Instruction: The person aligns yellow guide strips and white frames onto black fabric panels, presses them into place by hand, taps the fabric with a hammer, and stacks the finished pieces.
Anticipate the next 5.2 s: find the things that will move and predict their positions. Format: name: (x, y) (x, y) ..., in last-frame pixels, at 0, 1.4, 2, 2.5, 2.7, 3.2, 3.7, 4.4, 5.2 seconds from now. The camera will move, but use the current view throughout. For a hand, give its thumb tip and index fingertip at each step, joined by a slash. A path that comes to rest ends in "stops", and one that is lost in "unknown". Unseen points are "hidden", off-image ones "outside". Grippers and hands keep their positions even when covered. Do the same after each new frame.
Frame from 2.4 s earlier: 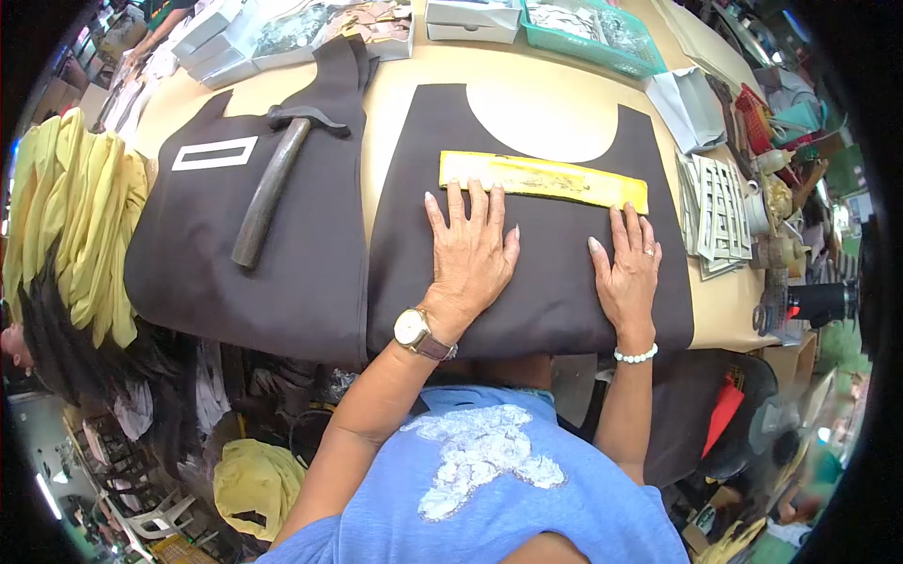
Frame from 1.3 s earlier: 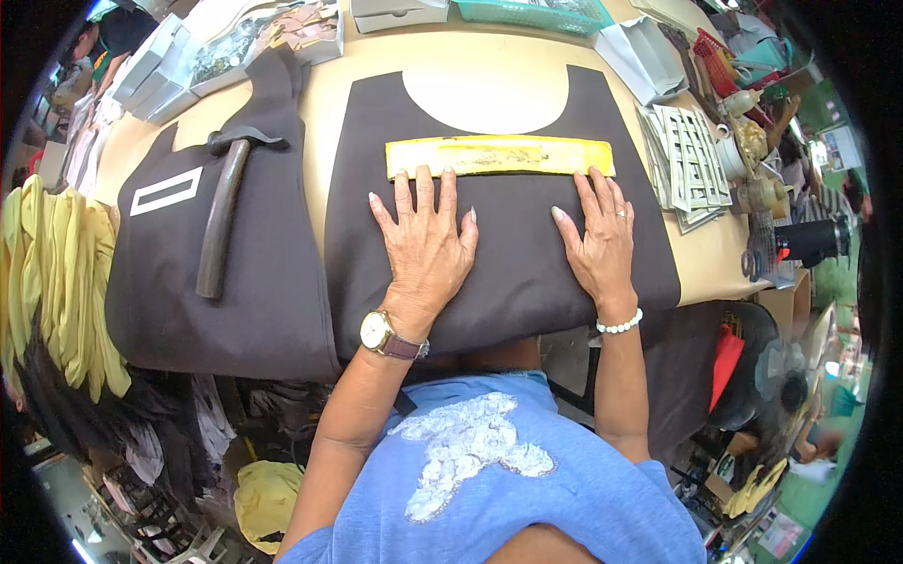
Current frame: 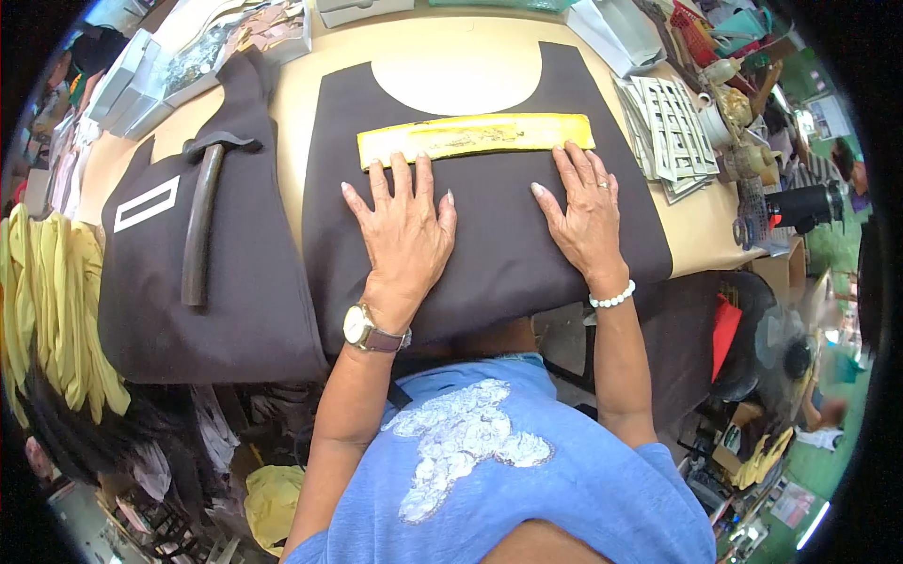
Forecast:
white rectangular frame: hidden (696, 101) (496, 182) (491, 177) (490, 179) (490, 179) (488, 178) (484, 171) (482, 171)
left hand: (443, 198)/(420, 155) (414, 151)/(432, 135) (407, 156)/(430, 134) (408, 172)/(430, 135) (418, 176)/(428, 133) (418, 173)/(434, 130) (417, 174)/(432, 132) (397, 208)/(426, 185) (386, 209)/(428, 184)
right hand: (539, 188)/(561, 150) (714, 161)/(719, 140) (552, 158)/(570, 131) (552, 157)/(571, 131) (552, 157)/(571, 131) (560, 168)/(583, 141) (559, 163)/(582, 140) (557, 167)/(553, 140) (554, 178)/(554, 143)

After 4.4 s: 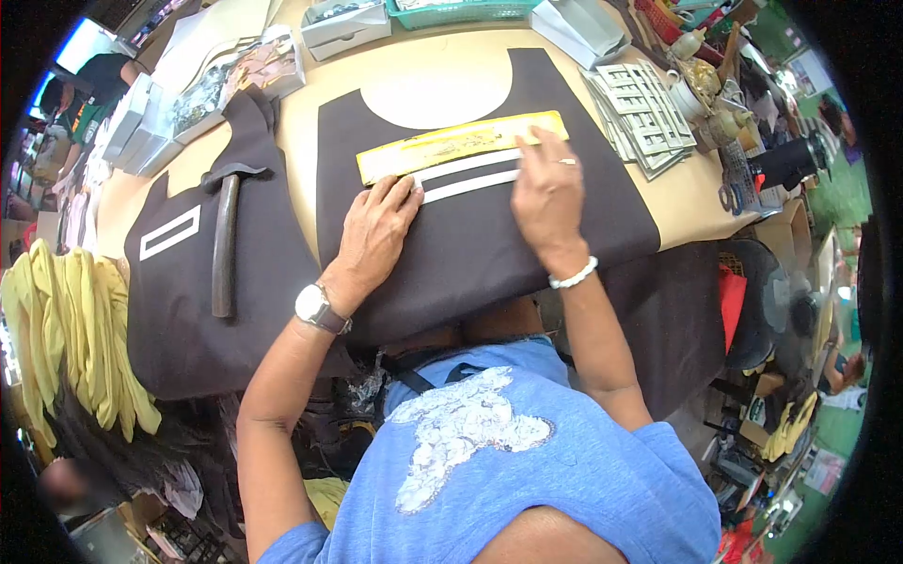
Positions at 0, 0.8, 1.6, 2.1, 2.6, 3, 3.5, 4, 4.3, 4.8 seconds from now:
yellow guide strip: (461, 142) (461, 142) (461, 142) (461, 137) (434, 49) stops
white rectangular frame: (468, 173) (468, 175) (473, 174) (473, 174) (473, 174) (490, 237) outside (116, 264) (154, 238) (180, 231)
black fabric panel: (476, 223) (476, 223) (476, 223) (476, 223) (476, 223) (499, 262) (223, 491) (209, 335) (226, 305) (225, 294)
left hand: (397, 214)/(419, 192) (387, 216)/(421, 191) (385, 220)/(424, 196) (383, 229)/(378, 203) (372, 226)/(332, 205) (393, 297)/(387, 265) unknown
right hand: (529, 161)/(523, 138) (531, 172)/(528, 140) (524, 195)/(525, 175) (525, 163)/(534, 152) (492, 65)/(513, 42) (586, 193)/(596, 192) outside/(160, 478) (198, 198)/(215, 135) (244, 169)/(260, 119) (243, 159)/(240, 124)

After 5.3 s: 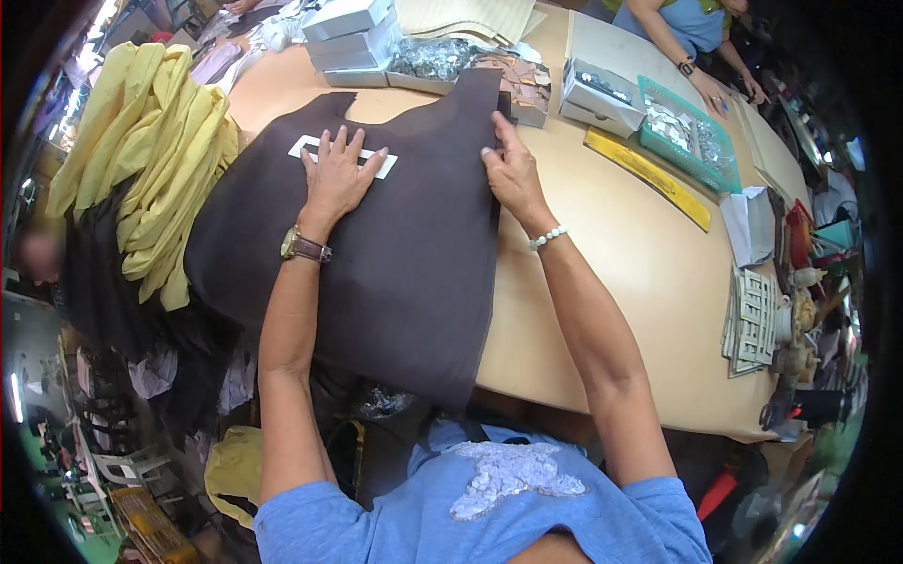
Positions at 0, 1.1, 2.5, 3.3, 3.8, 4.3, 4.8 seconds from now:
hammer: hidden (523, 211) (418, 240) stops
black fabric panel: (694, 462) (694, 462) (694, 462) (694, 462) (719, 480) (733, 342) (654, 319)
left hand: (378, 156)/(357, 133) (392, 170)/(357, 146) (370, 162)/(364, 146) (589, 328)/(595, 280) (603, 358)/(613, 322) (634, 375)/(631, 343) (597, 335)/(538, 266)
right hand: (498, 154)/(496, 115) (568, 179)/(586, 135) (590, 303)/(616, 270) (687, 434)/(698, 431) (738, 498)/(732, 485) (732, 242)/(698, 213) (663, 323)/(703, 304)

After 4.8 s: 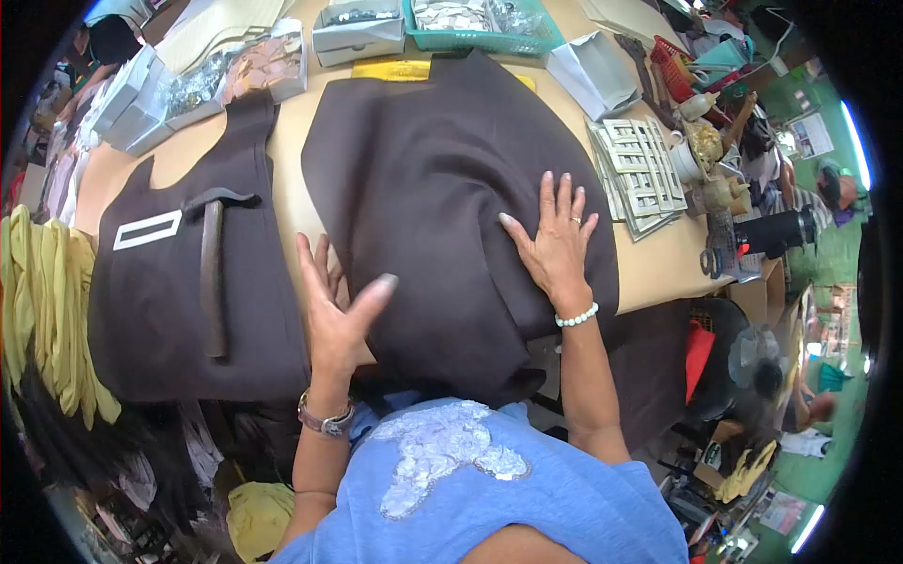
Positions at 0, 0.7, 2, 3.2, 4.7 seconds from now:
yellow guide strip: (402, 70) (402, 70) (402, 70) (454, 214) (466, 215)
black fabric panel: (451, 226) (454, 272) (458, 289) stops
left hand: (378, 276)/(301, 235) (390, 295)/(367, 219) (494, 349)/(465, 272) (499, 344)/(462, 265) (410, 250)/(373, 207)
right hand: (504, 218)/(552, 176) (539, 319)/(581, 279) (485, 114)/(504, 86) (546, 229)/(565, 195) (583, 223)/(589, 200)

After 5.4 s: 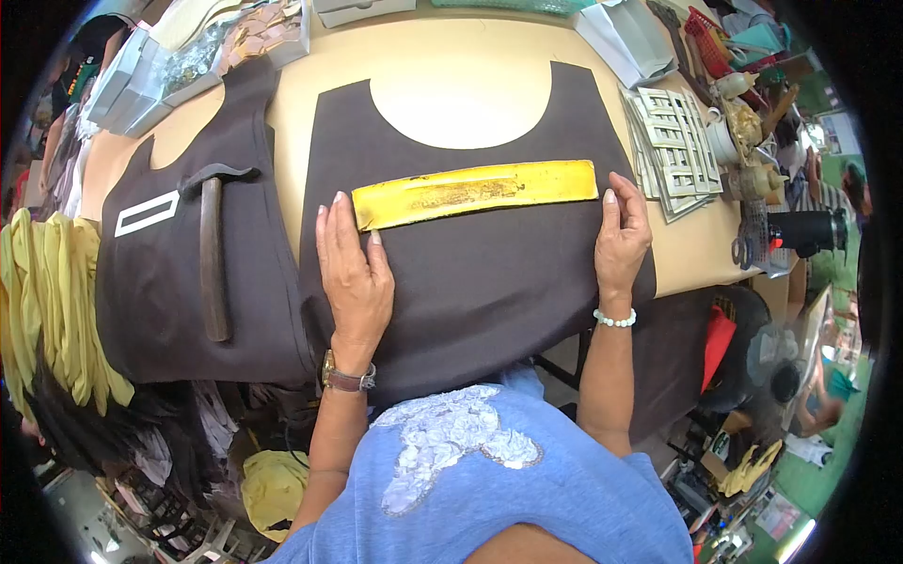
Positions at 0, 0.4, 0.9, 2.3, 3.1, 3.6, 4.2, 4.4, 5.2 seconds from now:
yellow guide strip: (476, 189) (475, 186) (473, 176) (475, 172) (471, 170) (472, 171) (476, 175) stops
left hand: (374, 239)/(345, 197) (369, 239)/(359, 202) (380, 238)/(364, 198) stops
right hand: (612, 194)/(614, 176) (608, 198)/(614, 180) (604, 199)/(611, 177) (589, 199)/(591, 186) stops

